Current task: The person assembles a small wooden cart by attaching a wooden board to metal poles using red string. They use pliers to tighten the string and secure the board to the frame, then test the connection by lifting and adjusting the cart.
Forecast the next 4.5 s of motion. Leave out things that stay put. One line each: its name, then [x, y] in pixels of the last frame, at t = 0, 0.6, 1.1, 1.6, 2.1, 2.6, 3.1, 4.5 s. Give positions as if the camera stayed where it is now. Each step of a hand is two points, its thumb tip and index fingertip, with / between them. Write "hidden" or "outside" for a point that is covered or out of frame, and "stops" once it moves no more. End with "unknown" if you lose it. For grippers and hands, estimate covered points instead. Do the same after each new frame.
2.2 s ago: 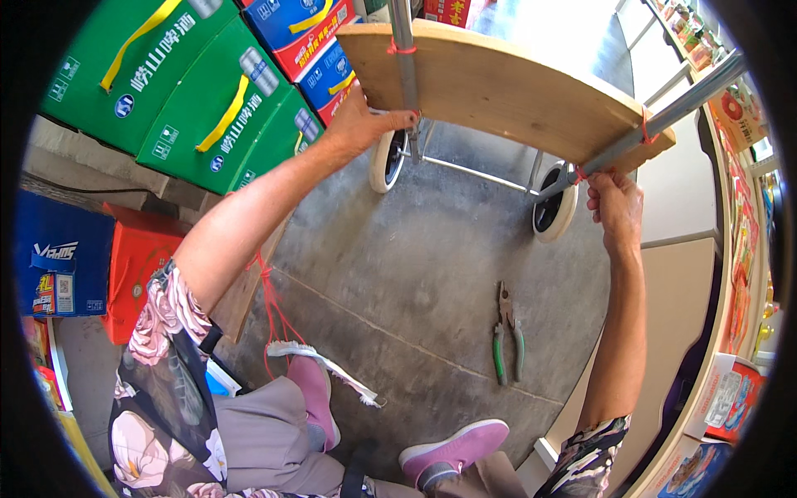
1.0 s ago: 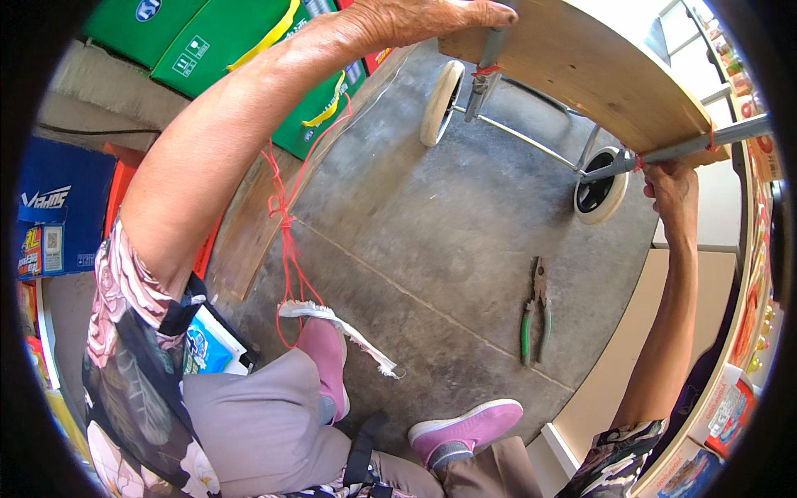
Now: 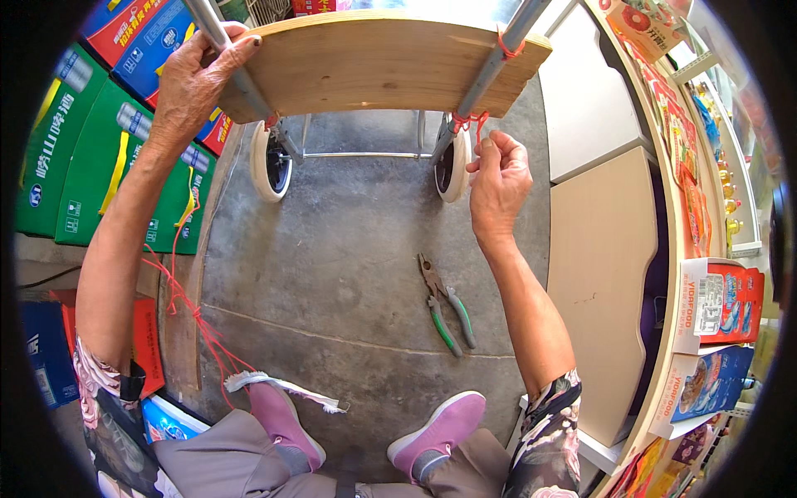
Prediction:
left hand: [252, 43]/[245, 36] [257, 54]/[241, 44] [252, 52]/[236, 45] [145, 22]/[206, 15] [263, 50]/[250, 43] [264, 54]/[250, 47] [267, 56]/[251, 49] [260, 55]/[246, 44]
right hand: [492, 138]/[485, 139] [464, 123]/[479, 129] [459, 134]/[469, 130] [466, 122]/[470, 132] [472, 119]/[472, 126] [482, 134]/[487, 133] [468, 126]/[482, 126] [506, 104]/[492, 109]

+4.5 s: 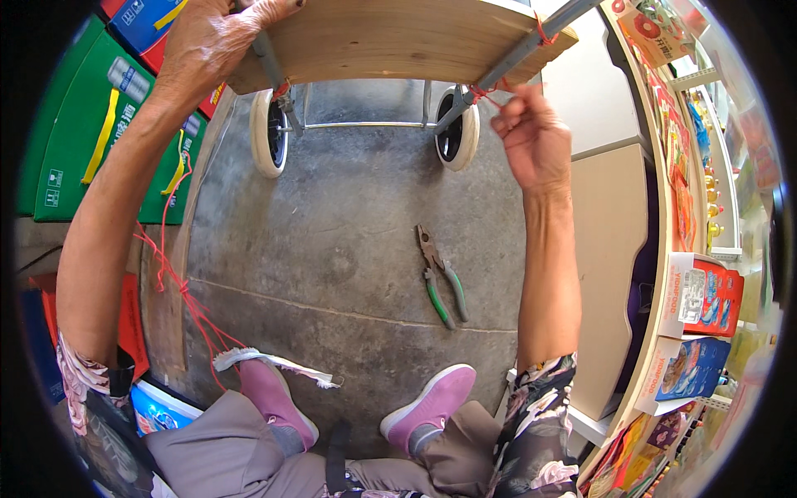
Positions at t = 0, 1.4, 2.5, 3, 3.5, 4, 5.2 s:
small cart with wooden boards and metal frame: [389, 47] [387, 41] [387, 45] [387, 46] [392, 45] [381, 42] [372, 35]
short red tie string: [483, 95] [465, 95] [472, 94] [482, 91] [484, 81] [479, 57] [466, 62]
left hand: [282, 8]/outside [283, 3]/outside [278, 8]/[262, 1] [280, 8]/[265, 3] [313, 16]/[274, 15] [295, 2]/[290, 5] outside/[277, 3]
right hand: [523, 88]/[508, 91] [496, 95]/[494, 87] [489, 95]/[490, 95] [462, 111]/[468, 99] [479, 80]/[493, 90] [471, 65]/[470, 71] [477, 78]/[488, 70]

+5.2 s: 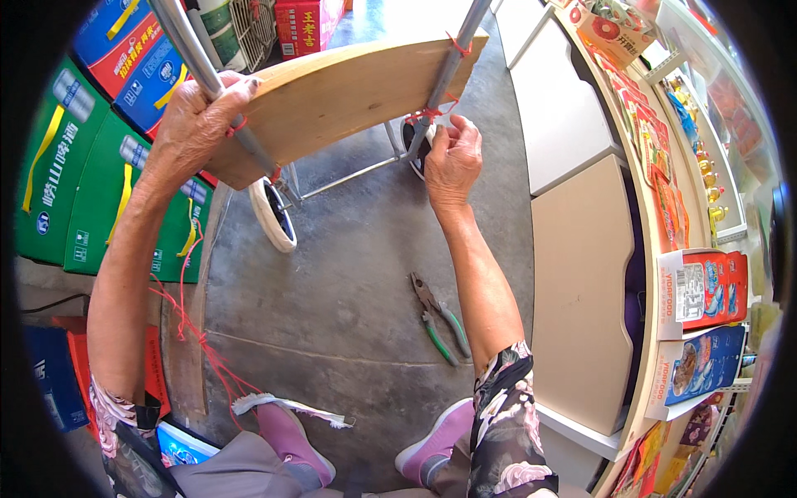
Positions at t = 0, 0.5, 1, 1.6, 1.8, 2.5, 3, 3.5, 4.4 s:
small cart with wooden boards and metal frame: [342, 106] [342, 104] [341, 104] [341, 105] [338, 105] [342, 104] [345, 106] [351, 110] [384, 85]
short red tie string: [433, 115] [432, 111] [437, 111] [449, 116] [441, 114] [425, 119] [417, 115] [425, 131] [433, 146]
left hand: [250, 85]/[254, 91] [244, 77]/[249, 85] [244, 76]/[246, 81] [242, 75]/[249, 77] [239, 78]/[246, 78] [271, 99]/[254, 94] [273, 101]/[250, 102] [271, 100]/[248, 99] [296, 194]/[304, 125]
right hand: [444, 128]/[453, 119] [447, 112]/[449, 109] [445, 116]/[456, 106] [487, 139]/[482, 135] [500, 154]/[500, 152] [419, 131]/[426, 137] [408, 123]/[409, 132] [401, 152]/[405, 157] [456, 131]/[449, 129]

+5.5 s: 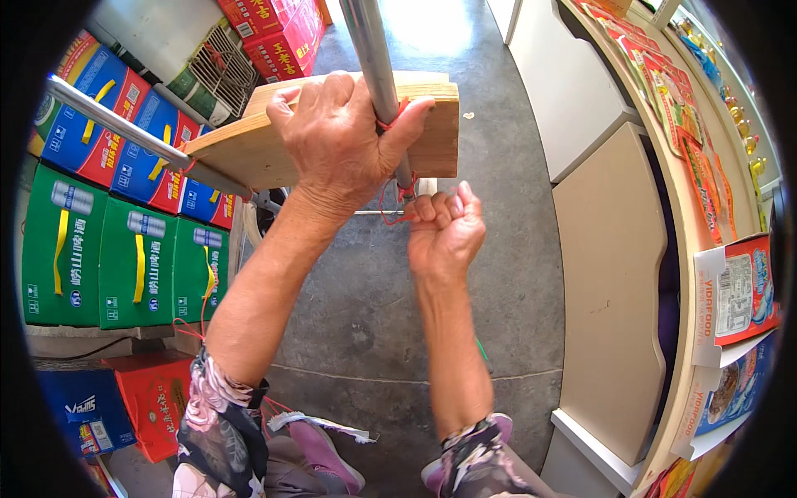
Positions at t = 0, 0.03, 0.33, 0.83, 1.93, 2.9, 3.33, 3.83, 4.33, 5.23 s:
small cart with wooden boards and metal frame: [305, 152] [304, 152] [289, 162] [293, 176] [273, 179] [303, 188] [315, 237] [251, 264] [243, 279] [244, 273]
short red tie string: [403, 202] [403, 204] [391, 220] [381, 238] [391, 234] [385, 233] [311, 294] [270, 339] stops
left hand: [430, 111]/[379, 110] [431, 112]/[380, 110] [432, 126]/[381, 125] [420, 119]/[369, 123] [413, 149]/[375, 134] [407, 148]/[378, 145] [309, 258]/[315, 243] [156, 321]/[158, 255] [195, 348]/[192, 297] [201, 353]/[196, 300]
right hand: [468, 182]/[458, 212] [468, 187]/[457, 217] [449, 208]/[450, 235] [404, 275]/[392, 287] [416, 213]/[413, 212] [414, 219]/[407, 216] [373, 311]/[358, 303] [275, 393]/[277, 333] [270, 385]/[274, 334] [275, 382]/[279, 332]

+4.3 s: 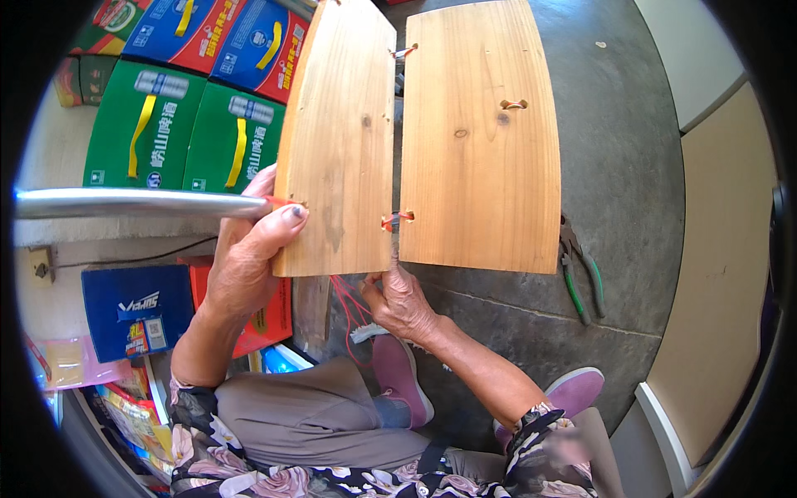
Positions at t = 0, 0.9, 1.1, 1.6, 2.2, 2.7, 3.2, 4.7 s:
small cart with wooden boards and metal frame: [377, 137] [379, 130] [379, 128] [365, 133] [354, 135] [400, 119] [382, 127] [368, 132]
left hand: [299, 208]/[303, 164] [306, 215]/[308, 166] [306, 221]/[307, 164] [314, 213]/[317, 161] [325, 199]/[332, 160] [247, 234]/[283, 159] [327, 6]/[339, 18] [343, 49]/[334, 13]
right hand: [369, 287]/[388, 228] [375, 285]/[395, 226] [374, 290]/[392, 231] [407, 368]/[386, 349] [516, 219]/[521, 211] [464, 120]/[454, 105] [532, 138]/[556, 107] [512, 126]/[538, 124]

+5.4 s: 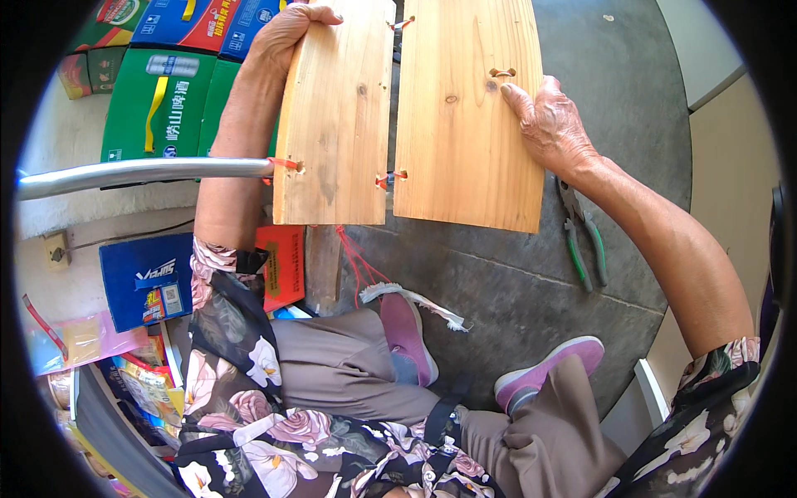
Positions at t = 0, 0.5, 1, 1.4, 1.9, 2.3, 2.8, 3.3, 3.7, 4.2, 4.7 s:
small cart with wooden boards and metal frame: [374, 102] [375, 99] [407, 66] [462, 28] [398, 0] [426, 1] [415, 7] [430, 6] [433, 10] [439, 15] [436, 19]
left hand: [334, 18]/[329, 7] [339, 13]/[337, 12] outside/[349, 0] outside [297, 24]/[319, 25] outside [320, 30]/[340, 29] [310, 45]/[331, 42] [305, 48]/[323, 43] [306, 39]/[328, 38] [310, 39]/[334, 37]
right hand: [519, 101]/[502, 83] [513, 77]/[500, 69] [552, 48]/[570, 53] [607, 92]/[620, 59] [535, 3]/outside [559, 27]/outside outside outside outside outside outside

